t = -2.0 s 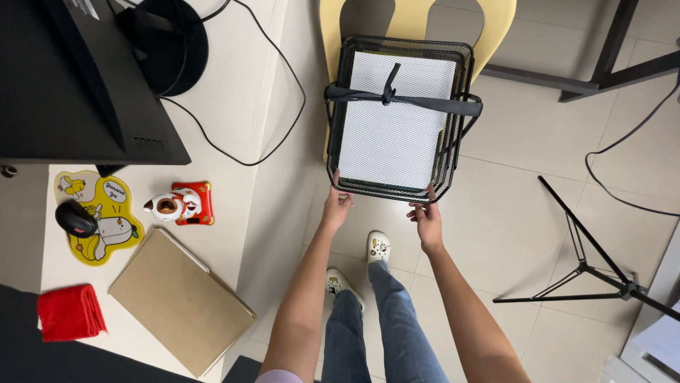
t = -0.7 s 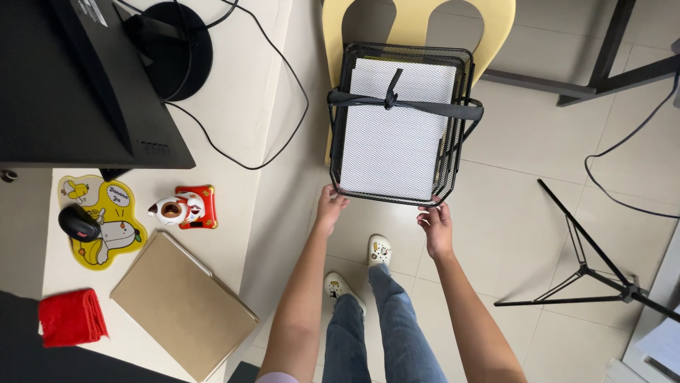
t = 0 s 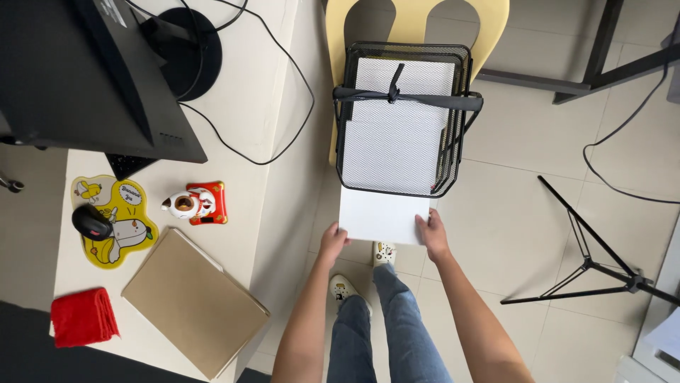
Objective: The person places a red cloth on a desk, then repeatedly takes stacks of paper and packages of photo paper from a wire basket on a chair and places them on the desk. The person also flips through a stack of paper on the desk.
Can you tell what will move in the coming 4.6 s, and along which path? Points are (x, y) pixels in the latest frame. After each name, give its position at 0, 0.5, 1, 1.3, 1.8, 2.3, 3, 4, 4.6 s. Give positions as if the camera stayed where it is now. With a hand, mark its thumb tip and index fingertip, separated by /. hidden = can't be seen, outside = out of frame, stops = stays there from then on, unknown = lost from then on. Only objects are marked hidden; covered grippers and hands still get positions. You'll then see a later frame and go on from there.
white folder: (389, 181) (349, 229) (183, 267) (156, 275) (157, 306) stops
white folder: hidden (389, 112) (389, 112) (389, 112) (389, 112) (389, 112) (389, 112) (393, 141) (395, 143)
left hand: (346, 231)/(347, 229) (317, 265)/(309, 255) (222, 315)/(211, 309) (205, 315)/(190, 311) (202, 305)/(182, 295) (318, 234)/(317, 222) (344, 205)/(340, 176) (343, 203)/(342, 193) (341, 198)/(334, 188)
right hand: (417, 216)/(419, 210) (389, 259)/(386, 253) (267, 255)/(267, 245) (242, 252)/(245, 236) (267, 260)/(268, 239) (373, 228)/(380, 215) (415, 212)/(435, 189) (427, 207)/(426, 206) (427, 206)/(431, 207)

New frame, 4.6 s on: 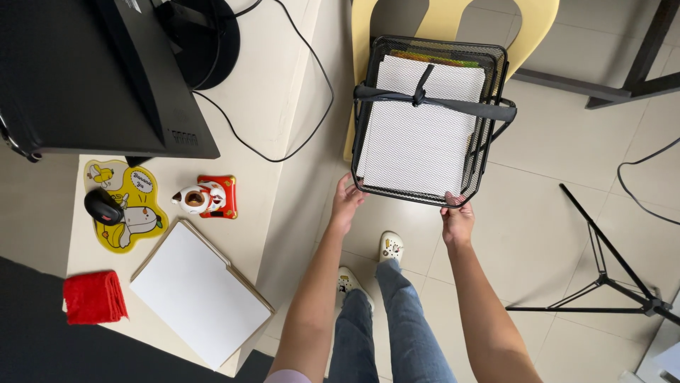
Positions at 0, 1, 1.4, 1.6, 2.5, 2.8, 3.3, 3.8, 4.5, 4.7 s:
white folder: (418, 130) (389, 165) (386, 200) (368, 215) (222, 252) (197, 253) (216, 247) (215, 249) (213, 254) (184, 254)
stack of brown folders: hidden hidden hidden hidden hidden hidden hidden hidden (150, 296) (104, 305)
left hand: (361, 186)/(354, 175) (349, 207)/(345, 198) (339, 236)/(334, 236) (326, 260)/(322, 258) (203, 325)/(202, 320) (199, 315)/(198, 312) (211, 284)/(206, 286) (210, 287)/(207, 289) (195, 298)/(186, 292) (180, 304)/(172, 295)
right hand: (447, 195)/(452, 197) (420, 202)/(431, 196) (418, 236)/(423, 231) (411, 248)/(414, 241) (287, 261)/(289, 249) (253, 245)/(255, 233) (252, 240)/(258, 223) (245, 241)/(263, 224) (250, 244)/(270, 232) (228, 250)/(238, 238)

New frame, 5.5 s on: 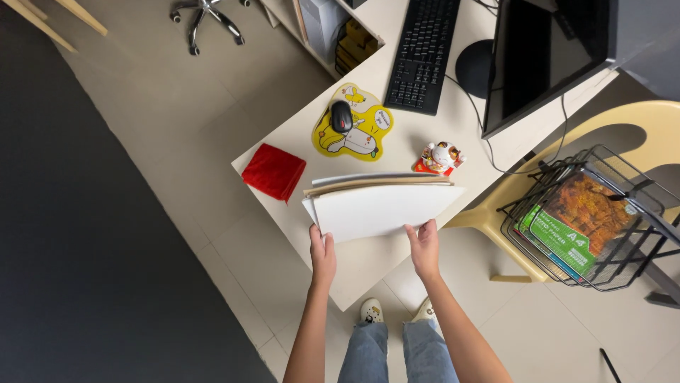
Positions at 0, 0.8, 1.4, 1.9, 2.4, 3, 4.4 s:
white folder: (382, 212) (383, 226) (386, 227) (384, 226) (388, 228) (388, 226) (389, 218)
stack of brown folders: (379, 187) (380, 215) (383, 214) (382, 213) (384, 215) (386, 214) (387, 208)
left hand: (329, 234)/(324, 222) (329, 235)/(308, 224) (306, 221)/(313, 224) (311, 209)/(309, 221) (303, 213)/(312, 215) (313, 221)/(314, 213) (228, 251)/(215, 242)

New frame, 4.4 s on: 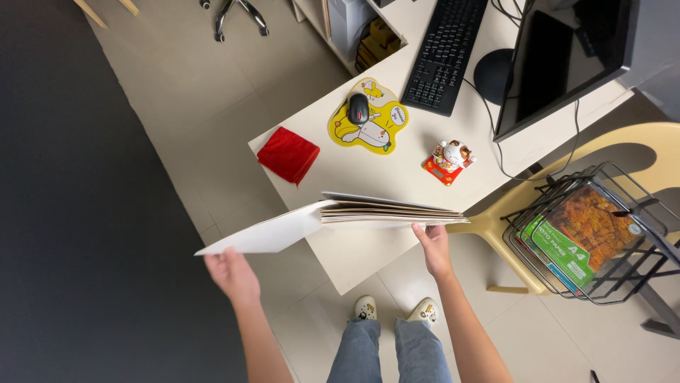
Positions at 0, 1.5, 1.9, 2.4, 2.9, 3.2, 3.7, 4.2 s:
white folder: (393, 221) (377, 206) (391, 197) hidden hidden hidden hidden hidden
stack of brown folders: (391, 211) (377, 182) (374, 182) (362, 182) (367, 197) (371, 203) hidden hidden
white folder: (271, 233) (246, 300) (324, 282) (365, 242) (372, 241) (374, 228) (365, 207) (373, 202)
left hand: (232, 248)/(219, 238) (208, 277)/(198, 272) (281, 245)/(278, 236) (305, 212)/(303, 206) (328, 220)/(312, 203) (330, 224)/(312, 205) (326, 209)/(313, 197) (324, 216)/(311, 197)
right hand: (413, 225)/(421, 208) (403, 212)/(407, 200) (403, 216)/(407, 202) (426, 214)/(412, 202) (404, 225)/(410, 209) (401, 227)/(402, 223) (392, 228)/(397, 226) (391, 227)/(402, 214)

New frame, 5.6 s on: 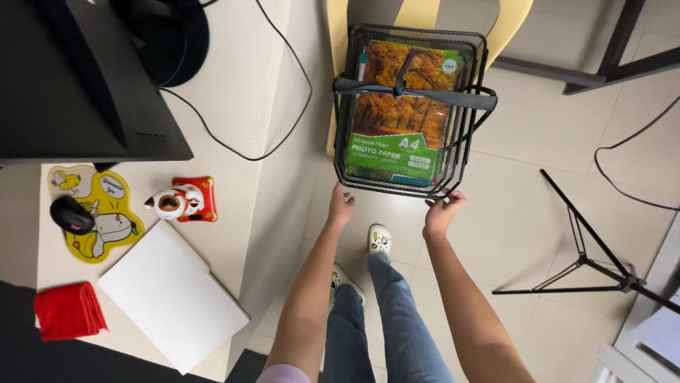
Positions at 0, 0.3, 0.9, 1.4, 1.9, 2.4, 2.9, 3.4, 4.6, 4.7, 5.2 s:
green and orange A4 photo paper pack: (403, 112) (403, 112) (400, 118) (394, 138) (392, 163) (380, 208) (340, 238) (103, 273) (103, 258) (109, 255) (101, 252)
left hand: (352, 198)/(343, 177) (351, 196)/(343, 177) (350, 196)/(346, 184) (341, 208)/(333, 193) (346, 205)/(343, 204) (344, 248)/(344, 231) (323, 287)/(324, 251) (145, 289)/(137, 276) (154, 260)/(148, 259) (157, 258)/(151, 259) (153, 265)/(140, 259)
right hand: (439, 199)/(451, 189) (427, 195)/(432, 182) (429, 197)/(432, 190) (422, 223)/(420, 224) (422, 213)/(420, 207) (410, 241)/(409, 219) (396, 246)/(390, 229) (213, 245)/(212, 231) (188, 222)/(200, 219) (192, 219)/(201, 212) (207, 214)/(209, 202)

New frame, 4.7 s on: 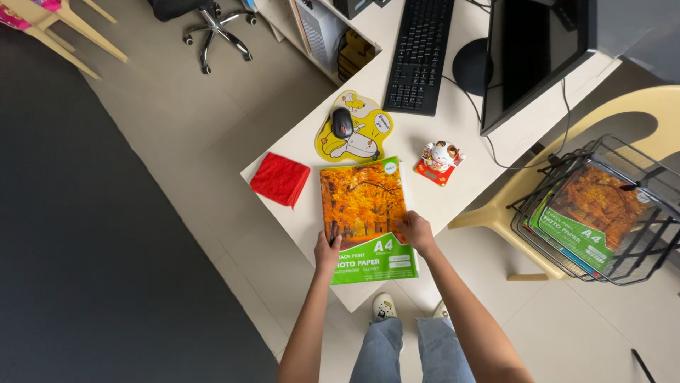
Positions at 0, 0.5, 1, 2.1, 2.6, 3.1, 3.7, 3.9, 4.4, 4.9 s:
green and orange A4 photo paper pack: (367, 220) (368, 214) (383, 214) (535, 358) stops
green and orange A4 photo paper pack: (589, 215) (589, 215) (589, 215) (589, 215) (589, 215) (589, 215) (551, 236) (547, 233) (527, 272) (516, 286)
left hand: (339, 235)/(330, 232) (337, 240)/(328, 227) (359, 241)/(337, 220) (514, 300)/(513, 277) (516, 301)/(513, 276) (520, 297)/(522, 289) (519, 293)/(519, 280) (509, 292)/(509, 274) (490, 303)/(486, 286) (499, 322)/(494, 305)
right hand: (397, 222)/(404, 219) (404, 224)/(409, 214) (408, 242)/(418, 220) (590, 356)/(601, 338) (594, 340)/(597, 328) (592, 339)/(595, 329) (597, 335)/(597, 327) (591, 328)/(593, 323) (571, 365)/(578, 360) (596, 359)/(580, 352)

